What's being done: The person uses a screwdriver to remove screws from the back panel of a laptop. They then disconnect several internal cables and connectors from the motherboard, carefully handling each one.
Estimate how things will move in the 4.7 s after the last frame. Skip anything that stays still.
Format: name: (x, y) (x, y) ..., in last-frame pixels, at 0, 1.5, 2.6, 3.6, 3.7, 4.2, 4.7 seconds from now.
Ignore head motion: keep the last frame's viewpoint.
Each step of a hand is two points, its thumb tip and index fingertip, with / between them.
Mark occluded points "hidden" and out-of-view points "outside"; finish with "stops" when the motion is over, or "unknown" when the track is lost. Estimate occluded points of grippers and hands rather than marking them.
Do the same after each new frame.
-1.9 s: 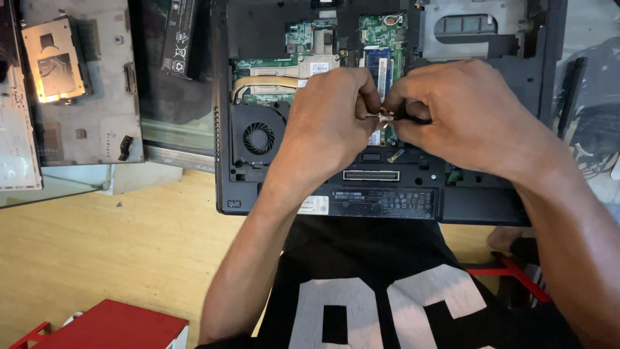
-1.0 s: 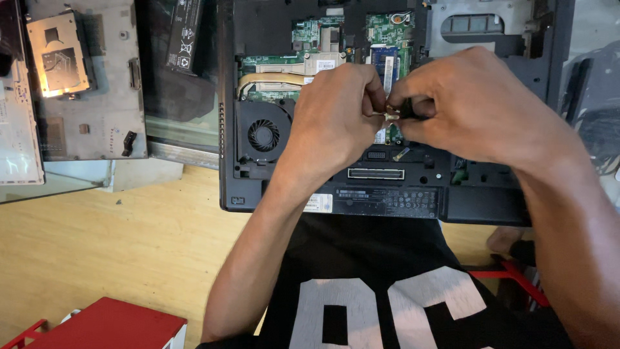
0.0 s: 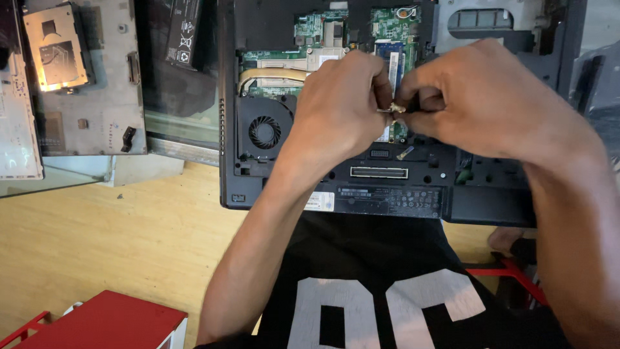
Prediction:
left hand: (375, 119)/(384, 109) (370, 122)/(386, 116) (366, 115)/(379, 120) (393, 122)/(391, 116) (391, 120)/(390, 115) (390, 121)/(389, 113) (401, 118)/(391, 109)

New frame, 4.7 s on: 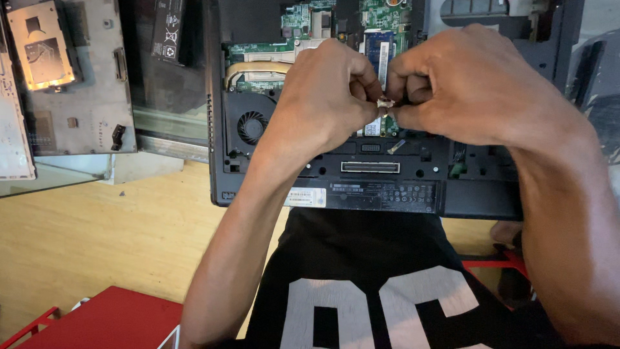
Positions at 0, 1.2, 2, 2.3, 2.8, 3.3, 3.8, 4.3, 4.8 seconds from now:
left hand: (389, 112)/(379, 104) (384, 113)/(375, 107) (370, 113)/(375, 112) (380, 114)/(376, 106) (384, 114)/(377, 105) (385, 113)/(376, 108) (376, 111)/(374, 105) (372, 112)/(373, 106) (385, 117)/(381, 113)
right hand: (390, 119)/(390, 105) (391, 117)/(399, 107) (392, 116)/(392, 107) (393, 113)/(401, 112) (395, 115)/(409, 109) (391, 114)/(400, 107) (395, 112)/(393, 106) (403, 109)/(426, 119) (395, 104)/(411, 107)

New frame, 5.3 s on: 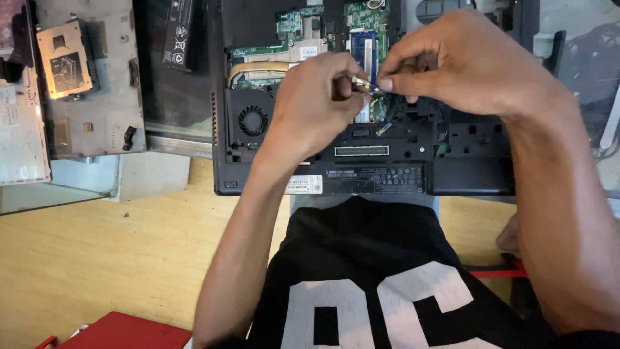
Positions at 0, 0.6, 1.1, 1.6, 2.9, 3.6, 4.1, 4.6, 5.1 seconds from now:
thin antenna wires with gold connectors: (373, 89) (371, 85) (372, 86) (374, 91) (379, 97) (383, 105) (380, 104) (376, 102) (375, 99)
left hand: (365, 97)/(363, 91) (365, 94)/(361, 96) (363, 93)/(372, 78) (365, 88)/(367, 83) (368, 99)/(371, 89) (376, 98)/(375, 91) (368, 101)/(373, 86) (367, 97)/(364, 87) (360, 93)/(364, 80)
right hand: (383, 86)/(377, 77) (381, 81)/(379, 75) (384, 85)/(381, 76) (383, 80)/(387, 81) (389, 91)/(385, 88) (397, 94)/(392, 99) (404, 98)/(394, 101) (386, 95)/(374, 84) (387, 105)/(378, 95)

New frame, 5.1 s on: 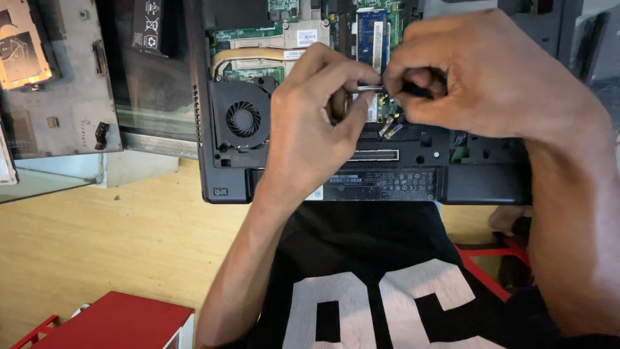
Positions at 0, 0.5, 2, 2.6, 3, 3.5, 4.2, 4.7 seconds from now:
left hand: (370, 93)/(376, 80) (379, 102)/(374, 97) (375, 105)/(372, 98) (374, 104)/(370, 102) (375, 105)/(376, 105) (369, 107)/(380, 106) (395, 100)/(385, 97) (389, 100)/(382, 96)
right hand: (398, 103)/(389, 90) (396, 107)/(389, 90) (391, 111)/(409, 100) (395, 108)/(407, 94) (395, 111)/(407, 100) (396, 97)/(405, 94) (404, 83)/(399, 60) (402, 90)/(404, 88)

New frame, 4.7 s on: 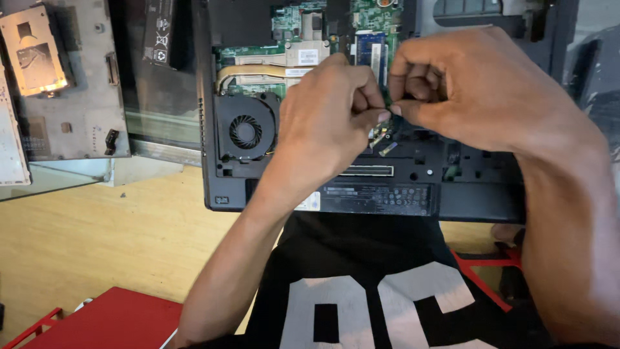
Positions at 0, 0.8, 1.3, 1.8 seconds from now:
thin antenna wires with gold connectors: (387, 120) (393, 118) (385, 134) (391, 130)
left hand: (384, 118)/(377, 114) (359, 111)/(369, 97) (372, 122)/(371, 117) (379, 128)/(386, 122)
right hand: (398, 107)/(399, 105) (421, 122)/(402, 129) (423, 159)/(423, 137) (415, 111)/(393, 95)

